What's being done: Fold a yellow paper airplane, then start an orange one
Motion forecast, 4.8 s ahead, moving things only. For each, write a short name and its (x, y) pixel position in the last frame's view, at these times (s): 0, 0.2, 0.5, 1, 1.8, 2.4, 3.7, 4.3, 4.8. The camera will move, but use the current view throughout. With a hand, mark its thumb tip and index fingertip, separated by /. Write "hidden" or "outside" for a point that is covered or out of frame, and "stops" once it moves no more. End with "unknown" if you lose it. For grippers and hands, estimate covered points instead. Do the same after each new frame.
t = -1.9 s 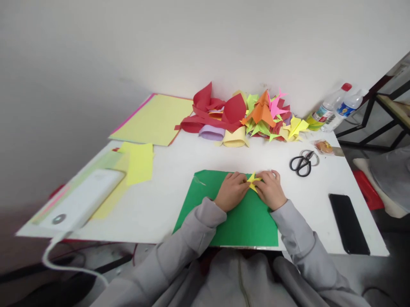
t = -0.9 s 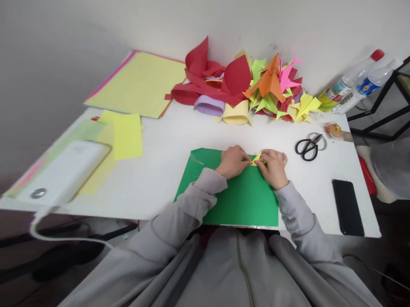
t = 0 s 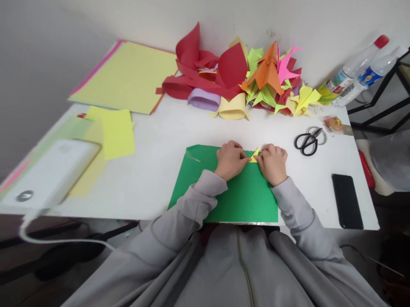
left hand: (249, 158)/(246, 162) (249, 158)/(245, 162) (247, 159)/(243, 162) (250, 171)/(252, 161) (248, 165)/(247, 165) (246, 172)/(247, 170) (237, 179)/(242, 174) (253, 168)/(250, 166) (261, 154)/(257, 155)

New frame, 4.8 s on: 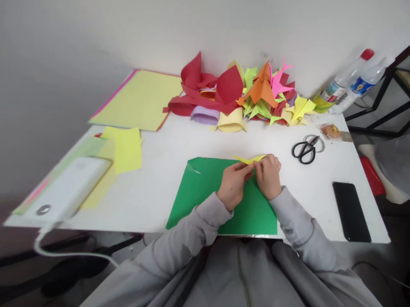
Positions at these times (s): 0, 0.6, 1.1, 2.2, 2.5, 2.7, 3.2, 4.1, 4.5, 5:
small yellow origami figure: (250, 160) (258, 168) (257, 173) (255, 177) (254, 181) stops
left hand: (257, 164)/(254, 165) (259, 163)/(261, 159) (262, 167)/(262, 173) (265, 169)/(261, 176) (266, 168)/(263, 176) (267, 169)/(265, 178) (264, 167)/(265, 179) (266, 169)/(266, 178) (265, 166)/(265, 176) (264, 167)/(265, 174)
right hand: (256, 161)/(256, 167) (272, 158)/(269, 159) (264, 163)/(262, 163) (266, 163)/(264, 162) (265, 164)/(265, 166) stops

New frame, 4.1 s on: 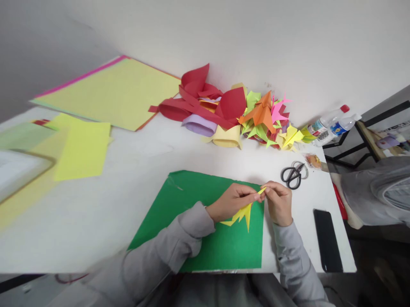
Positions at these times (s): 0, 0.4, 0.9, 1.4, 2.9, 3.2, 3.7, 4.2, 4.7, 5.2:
small yellow origami figure: (246, 211) (245, 210) (245, 210) (248, 214) (249, 213) (253, 207) (252, 213) (252, 213) (251, 211) (256, 201)
left hand: (263, 196)/(259, 204) (262, 193)/(258, 201) (260, 193)/(259, 201) (260, 195)/(253, 205) (260, 196)/(254, 206) (258, 195)/(254, 204) (259, 199)/(252, 210) (262, 201)/(254, 211) (263, 200)/(254, 207) (262, 198)/(254, 203)
right hand: (264, 188)/(260, 189) (262, 188)/(261, 191) (262, 189)/(261, 193) (261, 190)/(260, 197) (261, 188)/(261, 192) (263, 190)/(261, 189) (259, 191)/(262, 198) (263, 188)/(264, 201) (261, 187)/(264, 198) (268, 184)/(269, 195)

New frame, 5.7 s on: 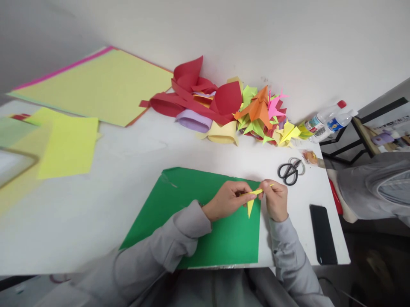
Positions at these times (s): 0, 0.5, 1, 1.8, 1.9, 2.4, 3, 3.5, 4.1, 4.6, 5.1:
right hand: (261, 183)/(260, 197) (269, 179)/(256, 196) (271, 181)/(266, 192) (266, 182)/(263, 190) (266, 180)/(267, 194) (260, 186)/(258, 191) (254, 188)/(256, 194) stops

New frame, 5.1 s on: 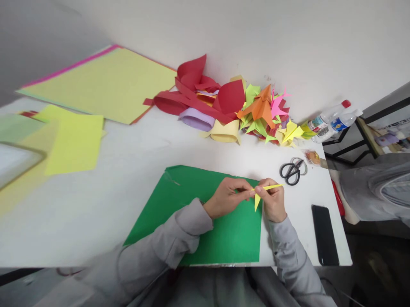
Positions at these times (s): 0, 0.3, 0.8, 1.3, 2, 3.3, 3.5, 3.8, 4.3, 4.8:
small yellow origami figure: (259, 194) (258, 193) (257, 194) (255, 198) (255, 204) (249, 185) (251, 188) (252, 190) (252, 190) (254, 187)
left hand: (258, 192)/(252, 200) (253, 183)/(254, 192) (255, 189)/(252, 196) (257, 197)/(247, 201) (260, 203)/(248, 208) (251, 183)/(249, 187) (253, 186)/(249, 188) (254, 186)/(250, 189) (254, 186)/(250, 188) (255, 191)/(251, 191)
right hand: (256, 187)/(258, 195) (257, 185)/(260, 192) (254, 184)/(259, 194) (248, 190)/(257, 196) (265, 178)/(258, 190) (254, 185)/(252, 186) (253, 187)/(254, 190) (253, 187)/(253, 190) (254, 187)/(256, 193) (255, 188)/(254, 184)

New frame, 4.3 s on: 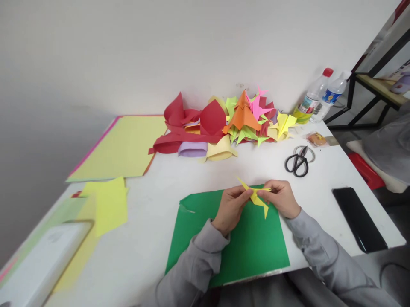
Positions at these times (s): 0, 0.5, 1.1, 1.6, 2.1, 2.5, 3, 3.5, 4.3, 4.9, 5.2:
right hand: (255, 193)/(262, 197) (256, 194)/(257, 189) (254, 195)/(256, 192) (257, 191)/(259, 190) (257, 191)/(259, 190) (257, 193)/(259, 191) (255, 198)/(255, 195) (256, 199)/(257, 196) (259, 197)/(260, 195) (255, 197)/(255, 197) (256, 195)/(255, 197)

